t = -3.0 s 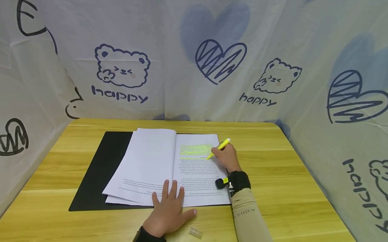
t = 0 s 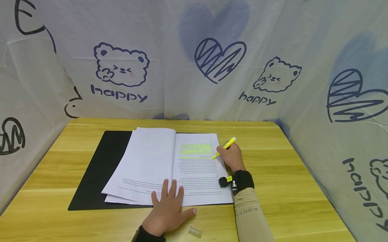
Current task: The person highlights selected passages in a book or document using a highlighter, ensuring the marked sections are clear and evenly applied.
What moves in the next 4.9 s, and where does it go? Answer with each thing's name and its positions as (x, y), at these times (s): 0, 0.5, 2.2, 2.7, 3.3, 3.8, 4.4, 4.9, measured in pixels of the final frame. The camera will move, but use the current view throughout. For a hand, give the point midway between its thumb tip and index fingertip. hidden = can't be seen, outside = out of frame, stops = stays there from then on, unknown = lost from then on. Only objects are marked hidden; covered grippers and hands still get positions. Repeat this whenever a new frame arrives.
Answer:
yellow highlighter: (225, 148) (227, 146) (214, 149) (214, 148) (216, 148) (217, 148) stops
right hand: (218, 148) (219, 146) (207, 149) (208, 149) (209, 149) (210, 148) stops

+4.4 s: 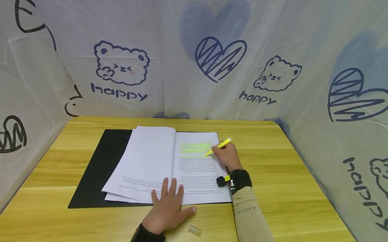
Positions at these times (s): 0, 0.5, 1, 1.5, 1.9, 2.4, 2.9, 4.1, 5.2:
yellow highlighter: (219, 147) (220, 147) (221, 147) (223, 146) (223, 146) (225, 147) (230, 143) (194, 151) (194, 151)
right hand: (212, 147) (213, 147) (214, 147) (215, 147) (216, 147) (218, 147) (221, 143) (187, 152) (188, 152)

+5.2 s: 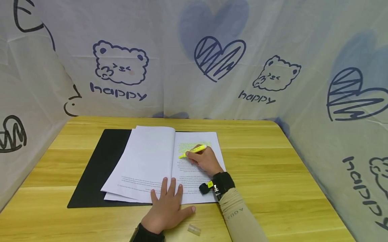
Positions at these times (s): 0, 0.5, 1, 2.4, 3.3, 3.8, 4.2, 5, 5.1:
yellow highlighter: (193, 151) (194, 151) (194, 151) (196, 151) (198, 150) (199, 150) (200, 150) (203, 149) (205, 149)
right hand: (187, 152) (188, 152) (188, 152) (191, 150) (192, 151) (193, 150) (194, 150) (198, 149) (199, 149)

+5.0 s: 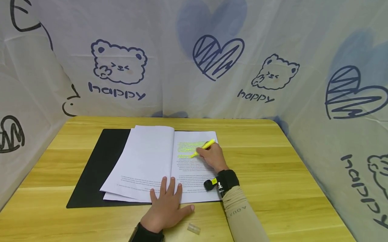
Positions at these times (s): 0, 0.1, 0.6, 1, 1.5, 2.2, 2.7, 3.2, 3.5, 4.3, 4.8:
yellow highlighter: (202, 149) (204, 148) (208, 147) (212, 147) (218, 147) (226, 144) (193, 149) (193, 151) (194, 150) (207, 148) (217, 147)
right hand: (197, 148) (198, 148) (201, 148) (205, 148) (212, 148) (218, 145) (187, 150) (186, 152) (188, 150) (201, 149) (210, 149)

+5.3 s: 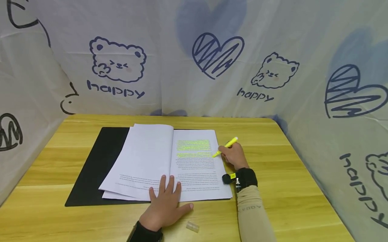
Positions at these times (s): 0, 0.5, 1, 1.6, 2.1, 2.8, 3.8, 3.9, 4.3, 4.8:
yellow highlighter: (226, 147) (194, 148) (192, 150) (196, 150) (208, 148) (227, 147) (223, 149) (223, 149) (220, 151) (219, 153)
right hand: (218, 148) (188, 149) (186, 151) (190, 150) (203, 149) (219, 149) (213, 155) (212, 155) (210, 156) (209, 158)

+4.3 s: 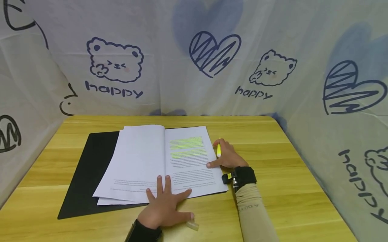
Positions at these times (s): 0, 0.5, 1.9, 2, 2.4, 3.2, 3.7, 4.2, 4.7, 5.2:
yellow highlighter: (219, 150) (218, 151) (189, 149) (188, 149) (185, 152) (192, 150) (202, 147) (214, 146) (221, 144) (187, 150)
right hand: (209, 154) (208, 157) (183, 150) (183, 151) (178, 153) (187, 151) (197, 149) (208, 148) (213, 146) (182, 152)

